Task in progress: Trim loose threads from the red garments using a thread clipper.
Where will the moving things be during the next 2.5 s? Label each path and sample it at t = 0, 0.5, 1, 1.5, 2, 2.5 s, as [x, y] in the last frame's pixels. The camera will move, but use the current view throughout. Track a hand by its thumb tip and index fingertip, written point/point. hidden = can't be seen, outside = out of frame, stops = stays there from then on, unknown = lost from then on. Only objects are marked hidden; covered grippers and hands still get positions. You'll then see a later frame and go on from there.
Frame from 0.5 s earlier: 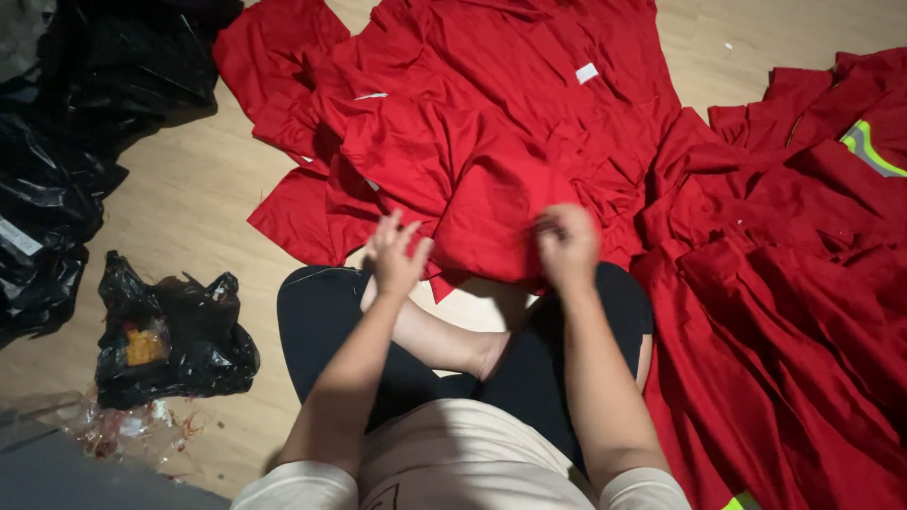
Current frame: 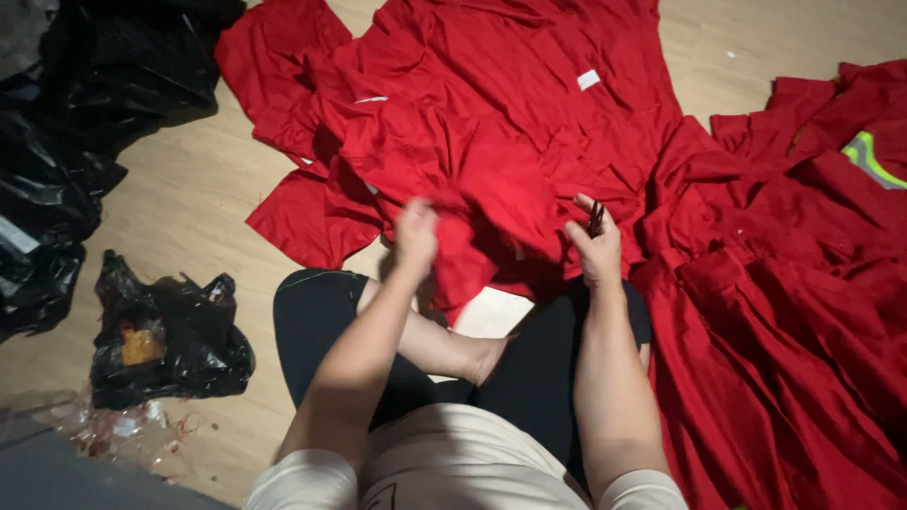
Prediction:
red garment: [489, 198] [478, 209] [467, 211] [475, 205] stops
black thread clipper: [595, 218] [617, 230] [600, 179] [542, 207] [526, 194] [542, 193]
left hand: [436, 217]/[434, 202] [370, 212]/[376, 194] [378, 197]/[363, 175] [473, 201]/[462, 177] [468, 189]/[469, 191] [448, 201]/[450, 203]
right hand: [562, 225]/[581, 194] [602, 245]/[603, 220] [592, 183]/[593, 169] [534, 207]/[540, 190] [508, 198]/[516, 176] [516, 192]/[514, 190]

